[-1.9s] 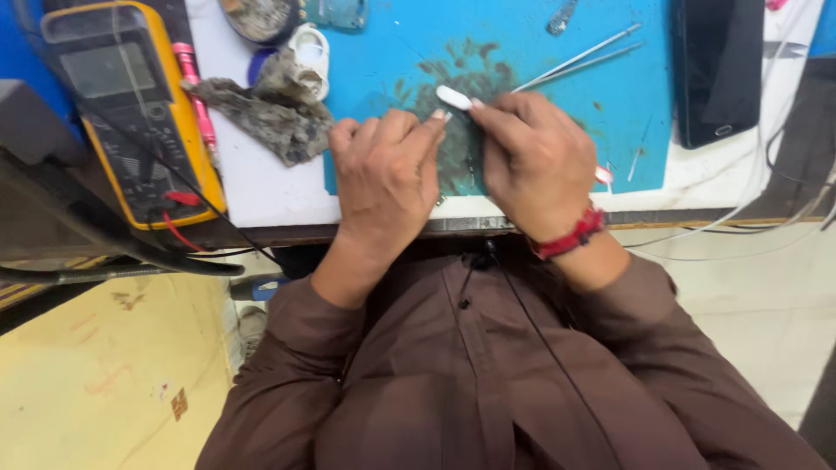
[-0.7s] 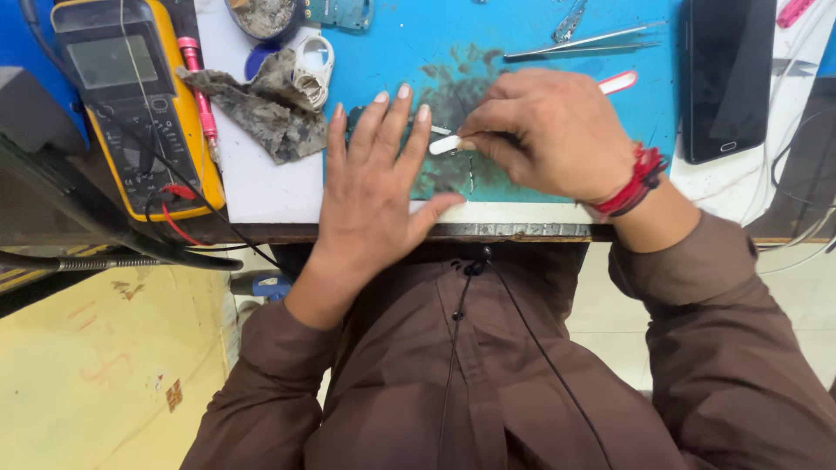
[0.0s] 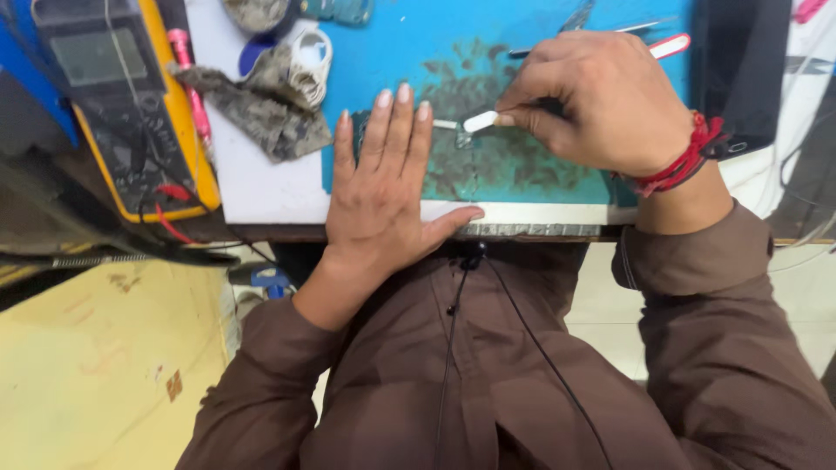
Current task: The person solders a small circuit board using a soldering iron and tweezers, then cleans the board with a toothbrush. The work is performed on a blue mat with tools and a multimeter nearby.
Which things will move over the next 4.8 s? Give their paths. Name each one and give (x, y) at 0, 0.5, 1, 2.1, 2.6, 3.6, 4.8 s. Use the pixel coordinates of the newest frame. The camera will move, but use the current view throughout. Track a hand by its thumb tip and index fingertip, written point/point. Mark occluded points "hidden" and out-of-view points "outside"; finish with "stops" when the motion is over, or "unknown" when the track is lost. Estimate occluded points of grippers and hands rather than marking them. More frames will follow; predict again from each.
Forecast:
white and red toothbrush: (485, 120) (489, 132) (480, 153) (457, 146) (454, 149) (480, 136) (462, 143)
right hand: (498, 136)/(502, 123) (497, 143)/(493, 130) (500, 155)/(497, 142) (492, 145)/(486, 132) (495, 144)/(491, 132) (496, 144)/(488, 133) (500, 142)/(495, 130)

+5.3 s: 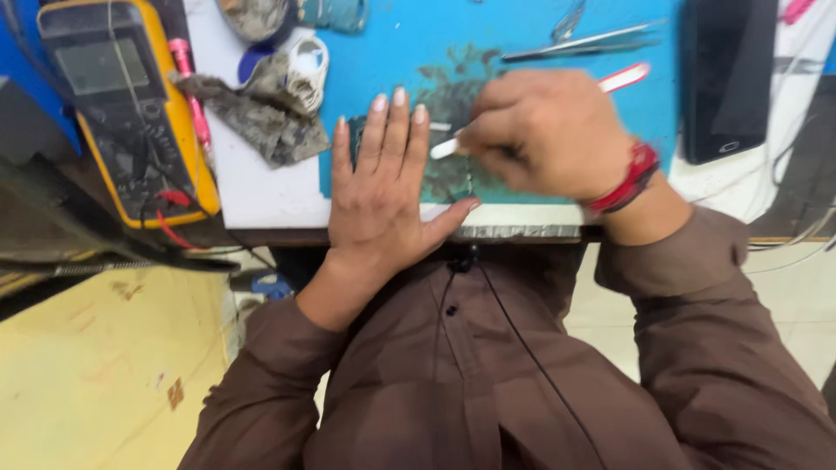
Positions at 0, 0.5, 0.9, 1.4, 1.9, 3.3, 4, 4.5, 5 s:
white and red toothbrush: (448, 148) (472, 149) (451, 149) (460, 148) (481, 69) (471, 135) (460, 90) (440, 83) (448, 51)
small green circuit board: (434, 127) (440, 126) (434, 129) (436, 128) (434, 126) (435, 130) (420, 113) (419, 122) (417, 112)
left hand: (469, 202)/(412, 116) (475, 199)/(418, 113) (474, 199)/(416, 112) (471, 199)/(412, 115) (473, 198)/(415, 112) (465, 191)/(416, 113) (465, 195)/(414, 120) (451, 186)/(423, 140) (450, 181)/(422, 139)
right hand: (489, 153)/(482, 140) (494, 156)/(490, 144) (486, 150)/(482, 137) (489, 152)/(485, 138) (504, 91)/(510, 89) (497, 141)/(476, 134) (477, 107)/(475, 82) (474, 109)/(452, 95) (470, 103)/(442, 87)

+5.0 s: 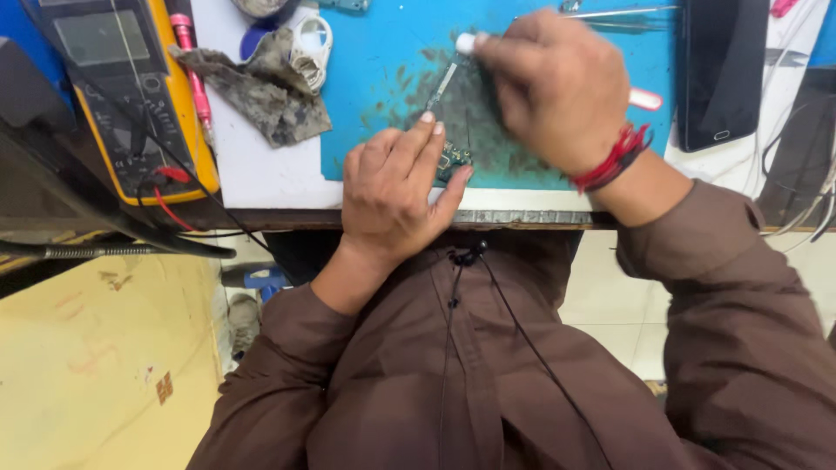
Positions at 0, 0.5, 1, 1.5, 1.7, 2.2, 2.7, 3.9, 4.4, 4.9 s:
white and red toothbrush: (468, 44) (462, 62) (446, 86) (433, 114) (444, 77) (438, 105) (438, 112) (461, 68) hidden hidden
small green circuit board: (434, 104) (436, 108) (428, 121) (430, 129) (425, 127) (431, 129) (430, 126) (424, 123) (430, 119) (438, 111)
metal tweezers: (606, 14) (606, 14) (606, 14) (606, 14) (606, 14) (606, 14) (606, 14) (606, 14) (582, 28) (467, 63)
right hand: (487, 96)/(461, 79) (487, 105)/(460, 84) (474, 117)/(456, 105) (480, 115)/(452, 106) (489, 113)/(459, 102) (492, 105)/(457, 94) (486, 103)/(458, 88) (495, 114)/(463, 95) (576, 37)/(581, 19) (521, 87)/(494, 66)

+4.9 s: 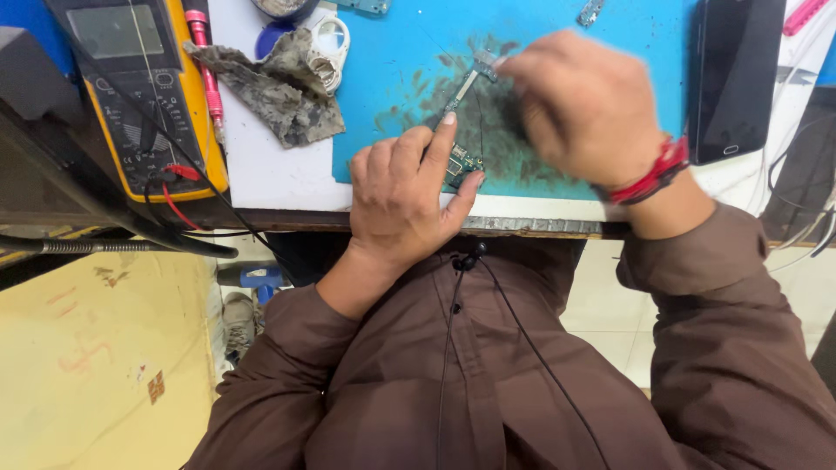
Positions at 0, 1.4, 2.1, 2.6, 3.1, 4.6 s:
metal tweezers: (494, 65) (479, 88) (484, 81) (474, 98) (476, 87) (469, 100)
right hand: (539, 89)/(514, 66) (497, 114)/(485, 95) stops

